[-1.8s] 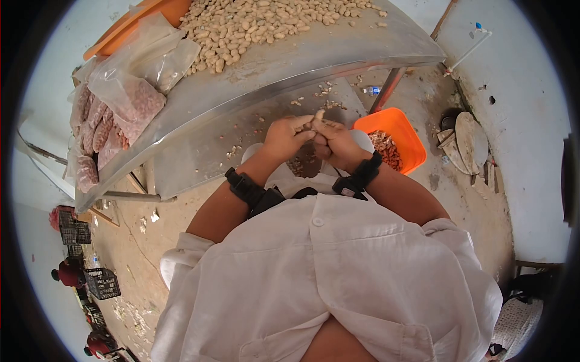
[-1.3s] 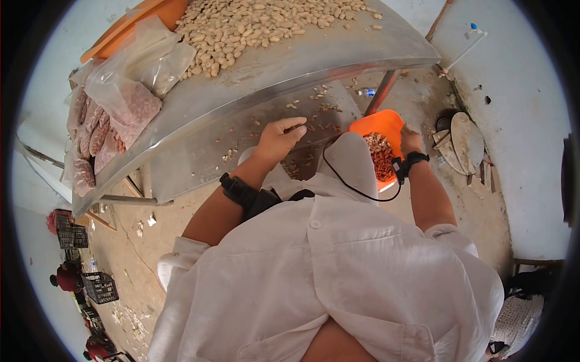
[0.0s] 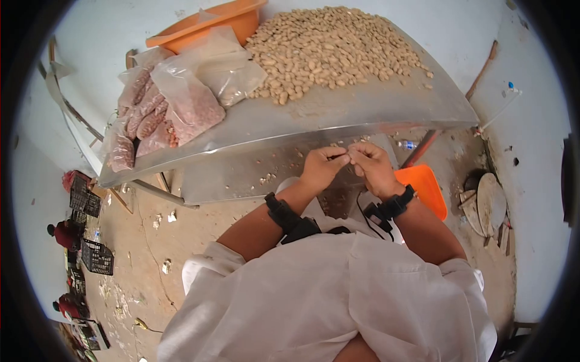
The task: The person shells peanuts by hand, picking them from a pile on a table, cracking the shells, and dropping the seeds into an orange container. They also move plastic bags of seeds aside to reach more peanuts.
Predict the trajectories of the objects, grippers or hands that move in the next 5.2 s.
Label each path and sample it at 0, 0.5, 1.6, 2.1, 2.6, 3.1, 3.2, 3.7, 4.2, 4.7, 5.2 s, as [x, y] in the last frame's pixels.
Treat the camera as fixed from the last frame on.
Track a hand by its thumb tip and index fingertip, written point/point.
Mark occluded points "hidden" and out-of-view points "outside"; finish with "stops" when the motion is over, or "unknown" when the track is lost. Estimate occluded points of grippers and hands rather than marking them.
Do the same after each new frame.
peanut pod: [349, 154] [351, 147] [355, 143] [362, 146] [410, 164] hidden hidden hidden hidden hidden hidden
peanut pod: hidden hidden hidden hidden hidden [335, 168] [338, 166] [332, 154] [344, 148] [350, 148] [351, 148]
peanut pod: hidden hidden hidden hidden hidden [326, 175] [328, 174] [323, 162] hidden hidden hidden
left hand: [346, 157]/[345, 153] [351, 152]/[350, 153] [353, 142]/[359, 139] [356, 151]/[360, 142] [356, 165]/[361, 164] [323, 148]/[342, 148] [323, 147]/[344, 146] [314, 135]/[336, 131] [340, 146]/[346, 144] [351, 152]/[351, 146] [351, 154]/[350, 154]
right hand: [353, 151]/[349, 152] [354, 141]/[349, 143] [364, 137]/[356, 133] [366, 145]/[363, 151] [412, 162]/[407, 163] [420, 165]/[416, 162] [395, 159]/[391, 157] [335, 158]/[332, 151] [350, 149]/[347, 152] [356, 146]/[351, 146] [355, 145]/[351, 147]

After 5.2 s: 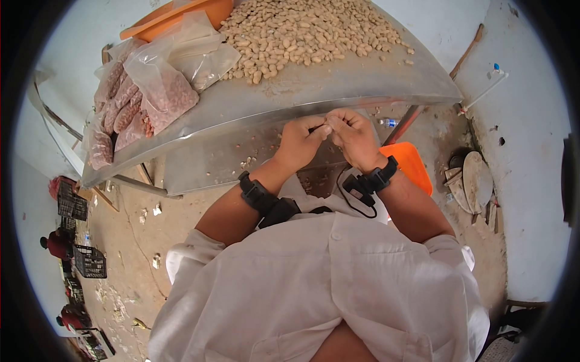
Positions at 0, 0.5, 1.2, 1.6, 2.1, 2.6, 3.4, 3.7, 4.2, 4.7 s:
peanut pod: [327, 122] [327, 111] [338, 117] [339, 128] [375, 137] hidden hidden hidden hidden hidden
peanut pod: hidden hidden hidden hidden hidden hidden [319, 135] [322, 134] [326, 121] [341, 114]
left hand: [327, 128]/[327, 129] [329, 115]/[337, 121] [336, 124]/[337, 113] [335, 132]/[336, 122] [336, 144]/[338, 141] [308, 130]/[323, 140] [314, 130]/[318, 130] [319, 130]/[322, 128] [324, 119]/[329, 121] [332, 121]/[335, 114]
right hand: [332, 119]/[328, 122] [341, 110]/[332, 110] [341, 116]/[339, 120] [343, 128]/[342, 135] [383, 134]/[376, 136] [430, 153]/[428, 155] [321, 139]/[323, 142] [325, 140]/[324, 141] [330, 125]/[325, 133] [348, 116]/[340, 127]

